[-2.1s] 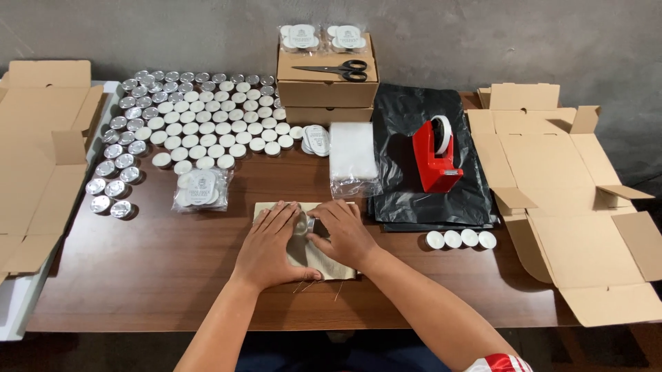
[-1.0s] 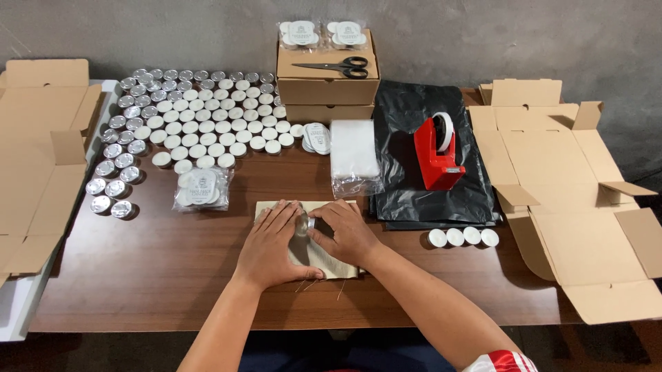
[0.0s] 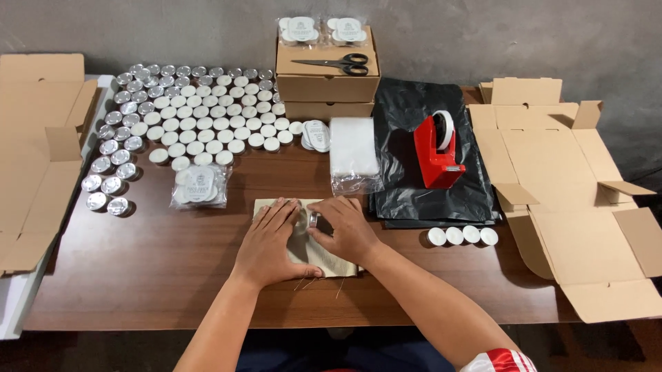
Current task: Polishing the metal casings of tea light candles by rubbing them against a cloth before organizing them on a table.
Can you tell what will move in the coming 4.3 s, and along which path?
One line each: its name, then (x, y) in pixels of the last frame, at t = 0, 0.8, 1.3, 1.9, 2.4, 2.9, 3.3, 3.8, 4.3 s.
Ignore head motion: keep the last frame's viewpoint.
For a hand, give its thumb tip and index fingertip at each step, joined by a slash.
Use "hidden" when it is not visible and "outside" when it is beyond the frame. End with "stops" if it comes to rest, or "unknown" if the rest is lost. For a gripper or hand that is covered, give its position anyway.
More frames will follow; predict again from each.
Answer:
tea light candle in metal casing: (312, 220) (310, 224) (311, 223) (311, 221) (309, 220) (311, 219) (312, 236) (309, 242) (310, 243)
right hand: (309, 230)/(310, 210) (308, 235)/(309, 219) (308, 234)/(308, 215) (310, 230)/(309, 213) (309, 232)/(308, 214) (312, 220)/(308, 216) (308, 245)/(308, 229) (306, 252)/(307, 236) (306, 254)/(308, 236)

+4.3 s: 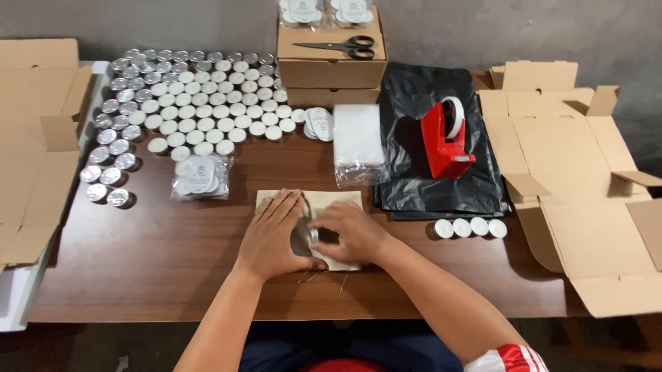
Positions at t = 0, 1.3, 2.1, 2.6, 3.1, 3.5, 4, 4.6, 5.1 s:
tea light candle in metal casing: (313, 236) (314, 220) (311, 219) (313, 233) (313, 232) (314, 234) (331, 210) (320, 214) (313, 230)
right hand: (309, 247)/(311, 229) (312, 231)/(313, 212) (309, 224)/(311, 212) (309, 245)/(311, 225) (310, 237)/(307, 227) (311, 242)/(311, 230) (322, 215)/(324, 201) (314, 225)/(314, 210) (309, 240)/(313, 226)

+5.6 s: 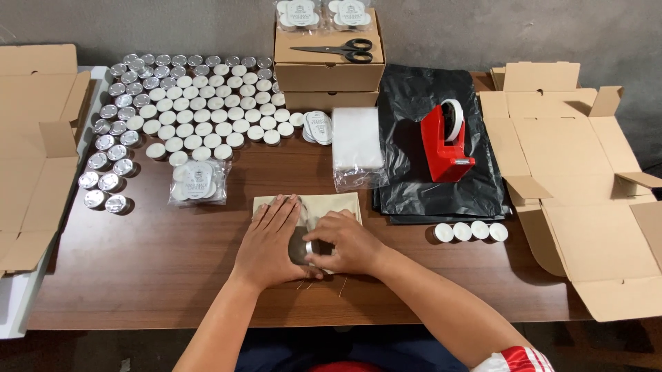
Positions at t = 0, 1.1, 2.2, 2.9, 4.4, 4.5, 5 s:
tea light candle in metal casing: (309, 247) (309, 237) (312, 227) (314, 223) (324, 214) (323, 217) (319, 224)
right hand: (307, 257)/(307, 241) (309, 244)/(302, 229) (310, 236)/(313, 220) (313, 233)/(315, 215) (320, 221)/(319, 204) (318, 225)/(318, 208) (316, 233)/(312, 215)

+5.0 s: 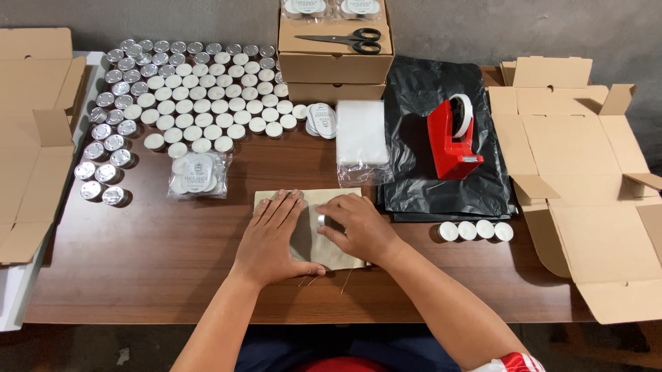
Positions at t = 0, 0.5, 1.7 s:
tea light candle in metal casing: (322, 220) (320, 227) (342, 204)
right hand: (319, 229)/(315, 211) (309, 235)/(309, 218) (355, 203)/(333, 188)

